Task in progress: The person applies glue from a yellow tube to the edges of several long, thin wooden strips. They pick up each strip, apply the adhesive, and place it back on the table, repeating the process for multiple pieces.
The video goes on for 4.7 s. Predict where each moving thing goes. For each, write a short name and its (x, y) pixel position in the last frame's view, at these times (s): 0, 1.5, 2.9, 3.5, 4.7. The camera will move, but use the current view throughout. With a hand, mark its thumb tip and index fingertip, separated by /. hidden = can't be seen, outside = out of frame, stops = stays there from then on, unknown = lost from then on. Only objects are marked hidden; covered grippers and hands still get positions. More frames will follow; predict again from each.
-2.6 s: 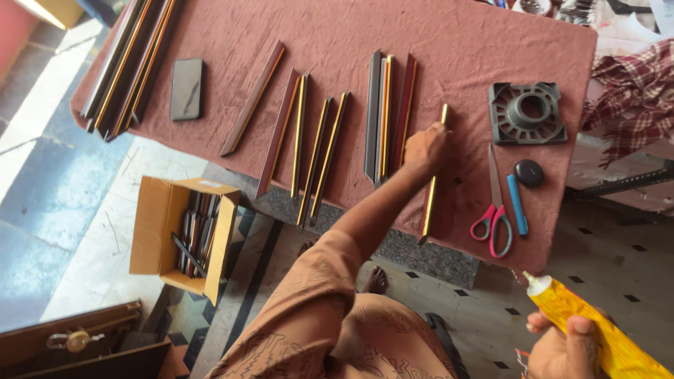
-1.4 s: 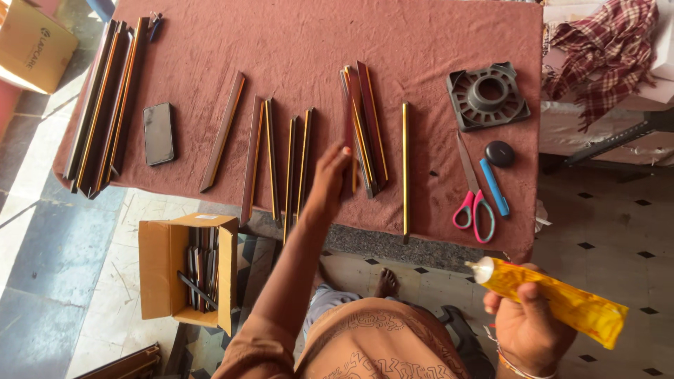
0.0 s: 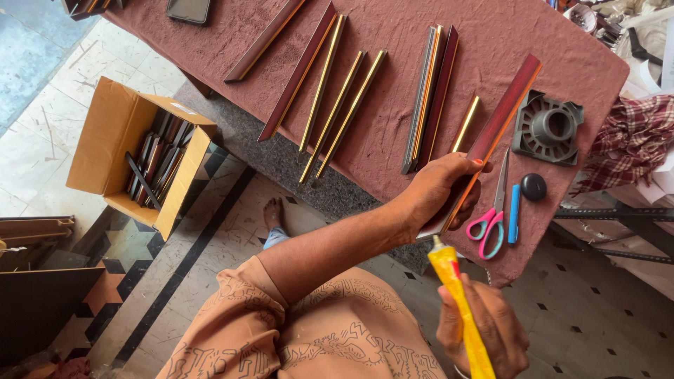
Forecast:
yellow glue tube: (463, 311) (463, 314) (556, 301) (522, 324) (505, 320)
maroon wooden strip with gold edge: (485, 145) (483, 149) (425, 158) (381, 181) (377, 186)
left hand: (475, 161)/(489, 172) (475, 164)/(486, 175) (416, 169)/(439, 131) (434, 237)/(463, 196) (438, 250)/(469, 206)
right hand: (442, 285)/(463, 277) (448, 293)/(470, 280) (571, 298)/(541, 285) (504, 292)/(521, 285) (481, 300)/(496, 291)

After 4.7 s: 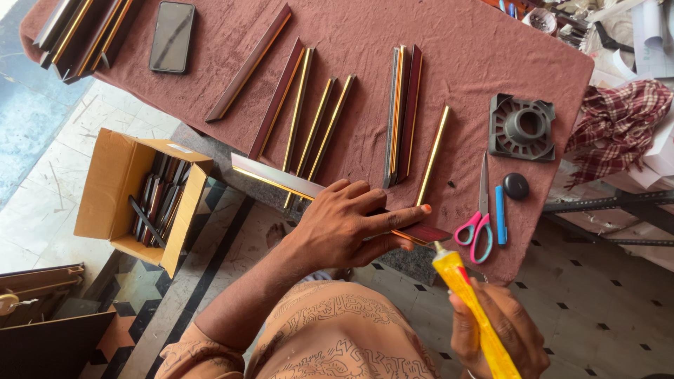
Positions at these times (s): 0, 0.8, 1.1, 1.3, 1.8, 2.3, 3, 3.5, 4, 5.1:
yellow glue tube: (476, 314) (479, 314) (481, 314) (482, 315) (481, 315) (568, 315) outside (618, 364) (622, 364) (468, 334)
maroon wooden strip with gold edge: (339, 200) (338, 201) (337, 201) (338, 202) (339, 202) (336, 194) (355, 149) stops
maroon wooden strip with gold edge: (392, 117) (392, 117) (392, 117) (392, 117) (392, 117) (392, 117) (392, 117) (399, 122) (432, 162) (452, 158)
left hand: (407, 254)/(428, 209) (405, 253)/(425, 209) (404, 253)/(425, 211) (404, 251)/(424, 210) (403, 249)/(425, 209) (380, 162)/(375, 149) (395, 128)/(380, 131) (402, 144)/(390, 113) (416, 159)/(439, 145) (454, 174)/(451, 129)
right hand: (453, 297)/(465, 287) (468, 292)/(478, 285) (462, 293)/(467, 293) (465, 293)/(479, 285) (465, 291)/(479, 286) (551, 284)/(538, 281) (668, 367)/(644, 349) (648, 359)/(629, 340) (649, 375)/(632, 350) (453, 328)/(466, 312)

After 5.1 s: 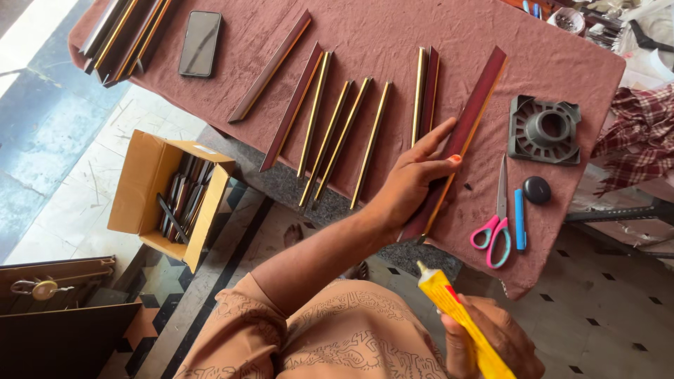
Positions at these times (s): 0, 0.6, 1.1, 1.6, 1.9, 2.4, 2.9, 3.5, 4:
yellow glue tube: (465, 321) (437, 306) (433, 306) (434, 307) (440, 308) (451, 306) (453, 307) (451, 307) (545, 318)
maroon wooden strip with gold edge: (456, 147) (447, 147) (448, 149) (448, 148) (447, 149) (448, 151) (449, 151) (449, 153) (432, 145)
left hand: (456, 162)/(455, 119) (449, 157)/(445, 120) (449, 159)/(448, 124) (448, 160)/(447, 123) (448, 160)/(445, 123) (449, 161)/(445, 124) (450, 161)/(447, 125) (450, 160)/(447, 126) (411, 176)/(422, 152)
right hand: (451, 315)/(464, 299) (428, 295)/(445, 281) (423, 293)/(433, 282) (420, 301)/(434, 288) (426, 302)/(440, 286) (432, 300)/(448, 283) (437, 299)/(452, 281) (432, 298)/(447, 283) (530, 311)/(508, 291)

